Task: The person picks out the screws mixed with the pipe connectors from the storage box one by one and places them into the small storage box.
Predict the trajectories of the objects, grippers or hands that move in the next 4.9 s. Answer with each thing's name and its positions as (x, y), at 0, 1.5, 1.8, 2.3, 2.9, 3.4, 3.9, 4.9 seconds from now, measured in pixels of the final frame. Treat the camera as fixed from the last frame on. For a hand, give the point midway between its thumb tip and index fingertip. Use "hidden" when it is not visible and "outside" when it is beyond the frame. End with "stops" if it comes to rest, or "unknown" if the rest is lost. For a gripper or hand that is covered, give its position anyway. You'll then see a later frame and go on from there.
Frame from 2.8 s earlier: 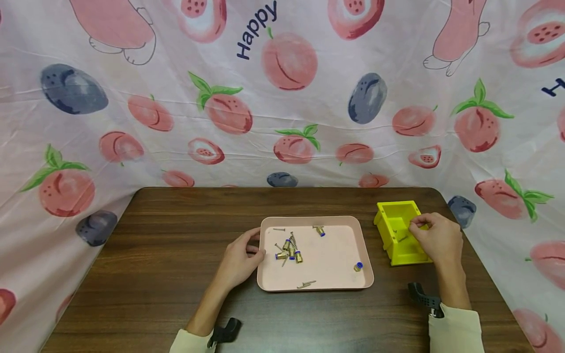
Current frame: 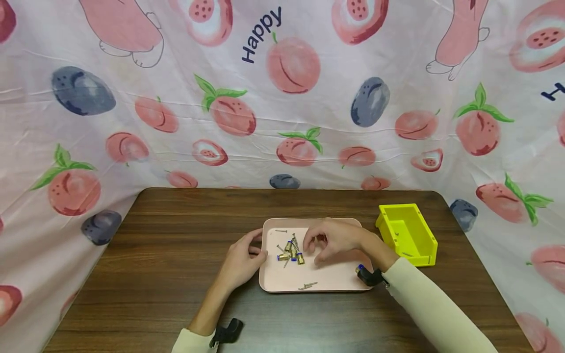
small metal screw: (311, 284) (311, 284) (311, 281) (310, 266) (314, 252) (319, 246) (329, 238) (354, 232)
right hand: (300, 256) (307, 277) (307, 273) (308, 260) (313, 249) (318, 245) (326, 238) (349, 236)

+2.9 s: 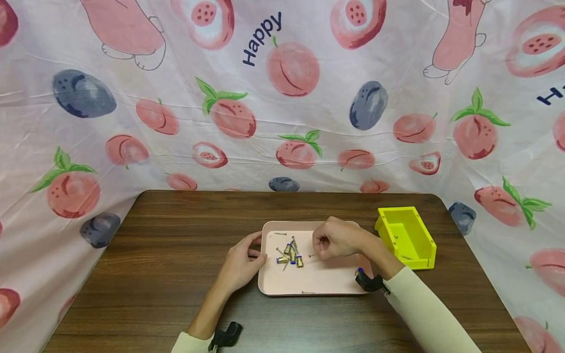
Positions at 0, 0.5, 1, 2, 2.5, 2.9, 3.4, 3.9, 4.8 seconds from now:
small metal screw: (313, 255) (318, 248) (329, 241) (354, 234) (371, 229) (388, 224) (406, 224) (406, 223) (401, 232)
right hand: (312, 252) (318, 248) (325, 241) (349, 239) (367, 233) (383, 228) (401, 225) stops

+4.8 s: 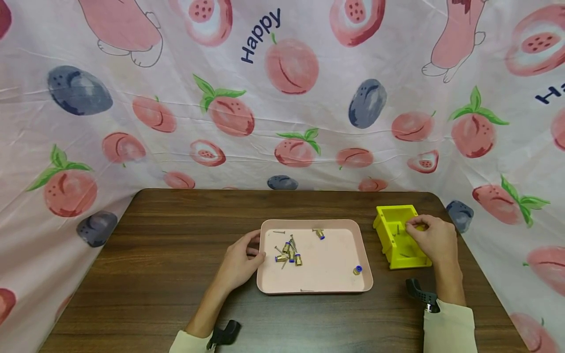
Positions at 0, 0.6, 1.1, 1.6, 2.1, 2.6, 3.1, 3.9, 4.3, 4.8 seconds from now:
right hand: (399, 224) (397, 218) (382, 214) (364, 215) (348, 219) (330, 223) (319, 225) (296, 241) (289, 262) (293, 275)

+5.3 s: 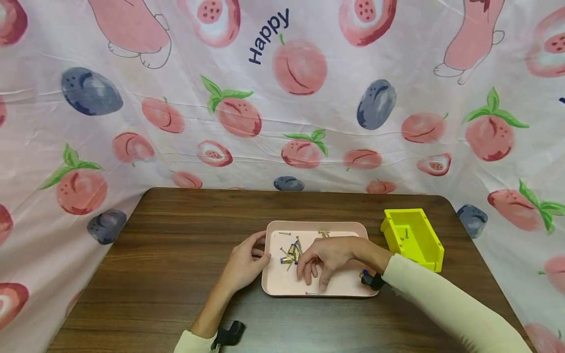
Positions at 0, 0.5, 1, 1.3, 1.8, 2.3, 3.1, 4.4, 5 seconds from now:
small metal screw: (312, 293) (312, 293) (314, 294) (314, 293) (316, 295) (321, 295) (318, 270) (327, 230) (343, 220)
right hand: (300, 284) (304, 291) (305, 289) (303, 290) (305, 294) (310, 292) (309, 267) (317, 229) (332, 219)

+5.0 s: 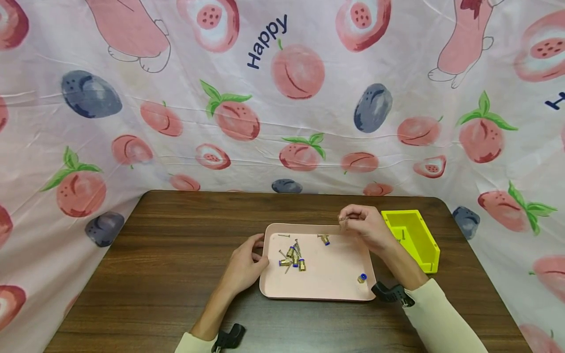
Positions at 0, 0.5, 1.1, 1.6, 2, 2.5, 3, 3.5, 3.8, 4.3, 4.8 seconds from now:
small metal screw: (342, 223) (364, 222) (398, 216) (411, 221) (398, 235) stops
right hand: (330, 222) (357, 216) (391, 211) (402, 214) (401, 217) (401, 220) (395, 214) (360, 215) (338, 216) (314, 221) (295, 234)

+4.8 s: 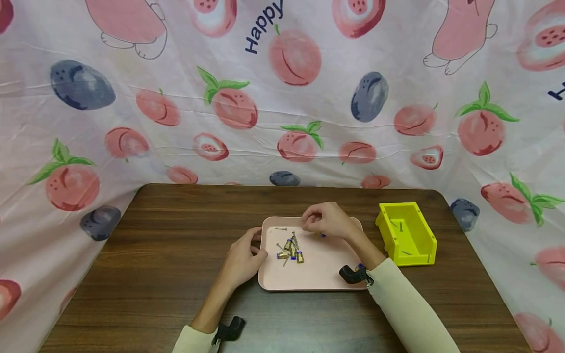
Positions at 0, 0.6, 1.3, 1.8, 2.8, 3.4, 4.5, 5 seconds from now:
small metal screw: (295, 237) (295, 237) (295, 237) (295, 238) (294, 238) (295, 237) (314, 230) (327, 226)
right hand: (293, 225) (290, 236) (285, 239) (285, 241) (284, 240) (286, 238) (306, 228) (319, 226)

